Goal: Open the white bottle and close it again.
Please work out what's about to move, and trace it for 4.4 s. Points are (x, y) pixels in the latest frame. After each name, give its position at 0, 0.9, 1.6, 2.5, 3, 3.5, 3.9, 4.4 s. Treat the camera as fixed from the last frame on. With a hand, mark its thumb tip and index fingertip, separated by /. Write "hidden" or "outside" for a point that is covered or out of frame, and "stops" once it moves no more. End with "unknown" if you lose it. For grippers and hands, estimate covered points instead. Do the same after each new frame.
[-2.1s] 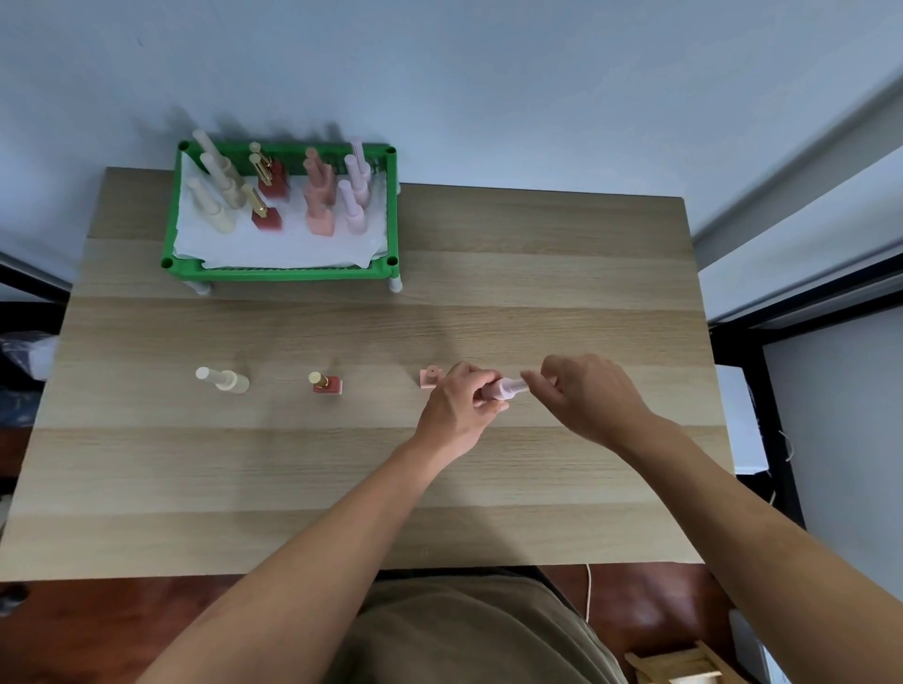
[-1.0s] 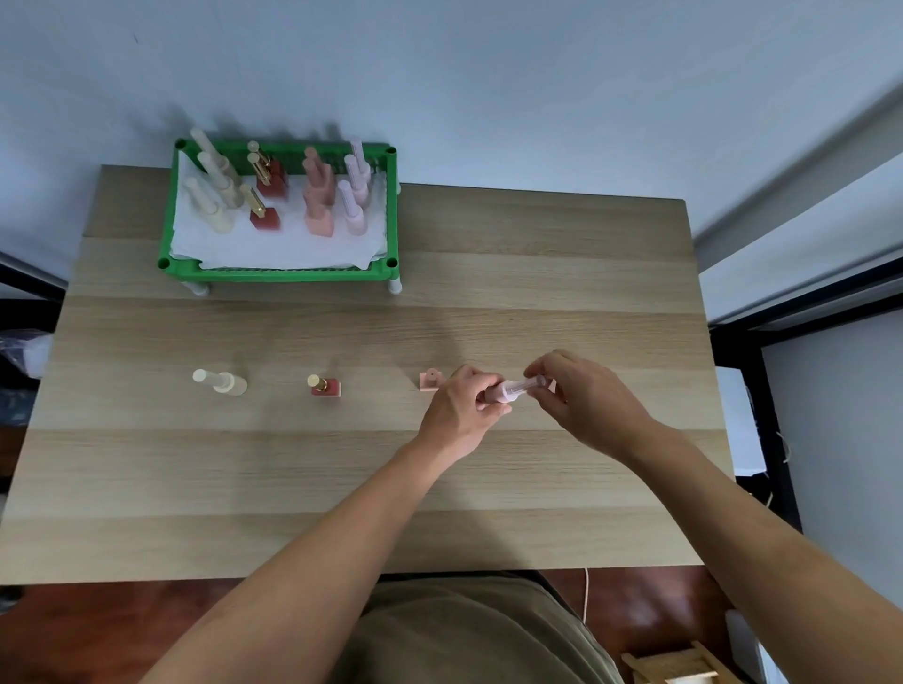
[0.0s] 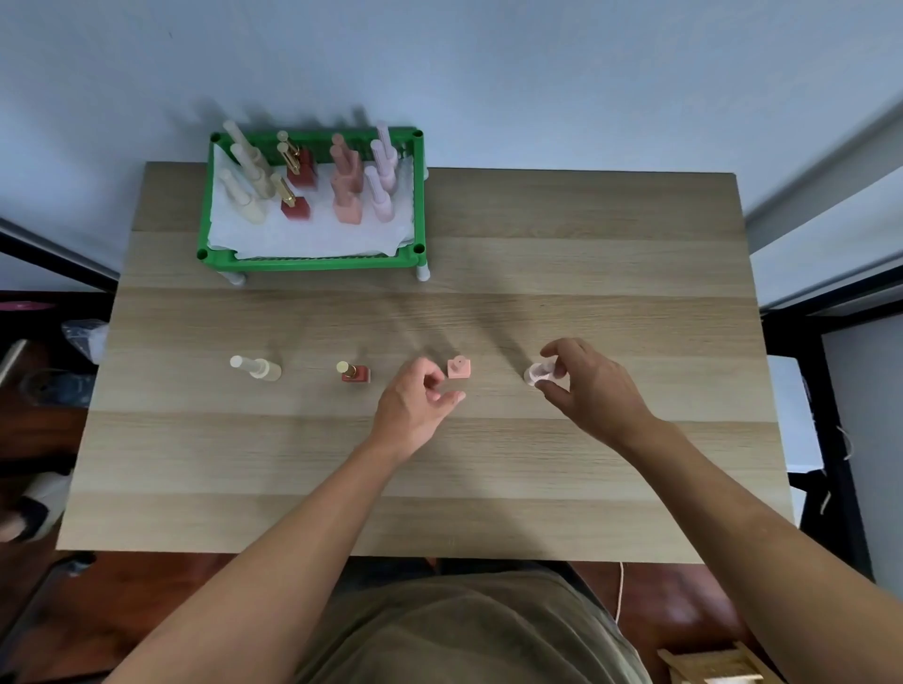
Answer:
pale lilac-white nail polish bottle: (540, 372) (543, 353) (451, 236) (382, 204) stops
pink nail polish bottle: (459, 367) (464, 349) (333, 242) (336, 218) (336, 217) (340, 214) stops
left hand: (461, 396)/(439, 385) (469, 362)/(469, 355) (346, 264)/(336, 247) (340, 230)/(328, 226) (344, 234)/(319, 209) (346, 226)/(331, 188) (347, 219)/(333, 189) (347, 222)/(335, 197)
right hand: (542, 381)/(548, 356) (536, 369)/(543, 354) (442, 254)/(454, 246) (377, 225)/(385, 210) (375, 228)/(388, 187) (374, 233)/(378, 185) (373, 234)/(376, 183) (365, 233)/(374, 185)

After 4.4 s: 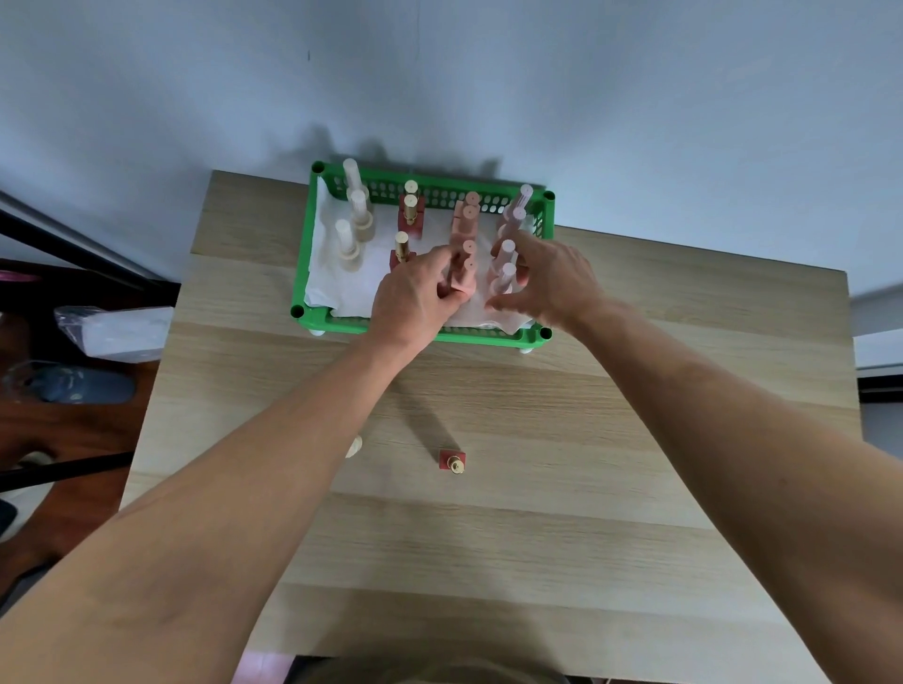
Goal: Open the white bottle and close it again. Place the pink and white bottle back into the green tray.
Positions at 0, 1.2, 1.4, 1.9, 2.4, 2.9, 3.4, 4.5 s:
pink nail polish bottle: (463, 276) (463, 258) stops
cream-white nail polish bottle: (353, 446) (353, 446) (353, 446) (353, 446) (353, 446) (353, 446) (345, 449) (316, 282)
red nail polish bottle with gold cap: (453, 461) (453, 461) (453, 461) (453, 461) (453, 461) (453, 461) (454, 460) (433, 306)
left hand: (469, 293)/(457, 261) (464, 272)/(456, 247) (464, 274)/(455, 246) (459, 288)/(444, 258) (399, 369)/(409, 359) (374, 471)/(348, 402) (352, 473)/(358, 420) (336, 316)/(324, 285)
right hand: (487, 308)/(501, 252) (499, 288)/(525, 239) (501, 288)/(525, 239) (514, 302)/(539, 253) (500, 392)/(490, 389) (481, 476)/(460, 434) (447, 488)/(450, 443) (411, 327)/(432, 310)

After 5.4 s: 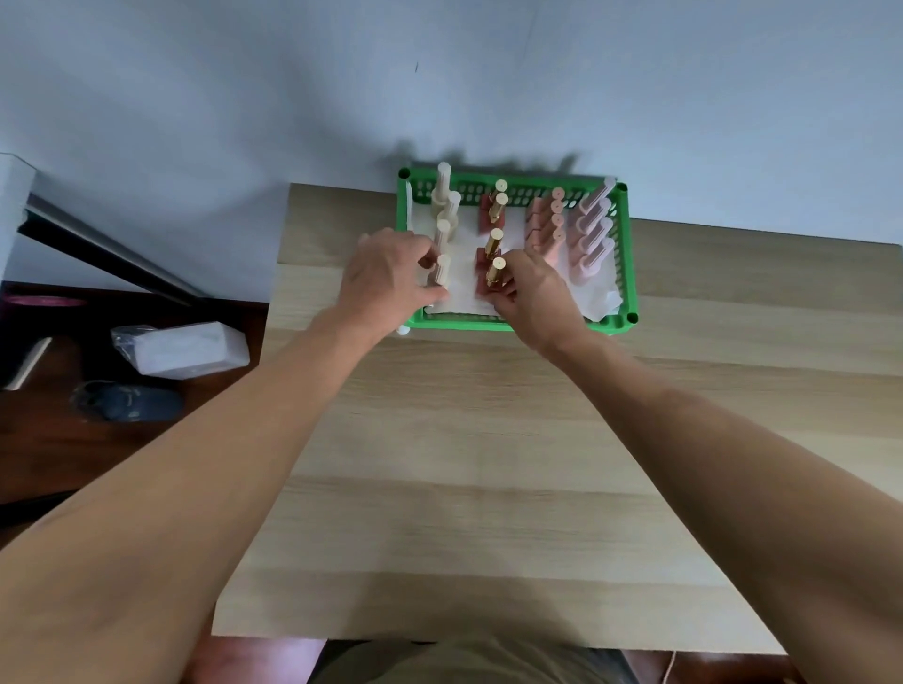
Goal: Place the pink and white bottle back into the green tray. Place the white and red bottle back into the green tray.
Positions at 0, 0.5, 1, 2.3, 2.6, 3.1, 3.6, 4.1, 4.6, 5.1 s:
cream-white nail polish bottle: (439, 274) (438, 266) (440, 263) (444, 253) stops
red nail polish bottle with gold cap: (491, 278) (490, 271) (489, 268) (494, 247) (493, 245) (493, 245) (493, 245) (486, 251) stops
red nail polish bottle with gold cap: (490, 250) (490, 250) (490, 248) (494, 229) stops
left hand: (448, 294)/(432, 261) (446, 278)/(434, 258) (444, 276)/(432, 257) (447, 264)/(441, 240) (444, 263)/(432, 247) (445, 262)/(433, 241) (437, 262)/(426, 237) (429, 233)/(421, 220) (430, 241)/(425, 233) (428, 242)/(421, 239)
right hand: (493, 296)/(502, 276) (490, 289)/(507, 268) (488, 281)/(508, 252) (494, 263)/(511, 229) (493, 259)/(513, 227) (487, 260)/(512, 242) (487, 265)/(510, 249) (496, 209)/(494, 190) (458, 192)/(445, 185) (446, 190)/(442, 187)

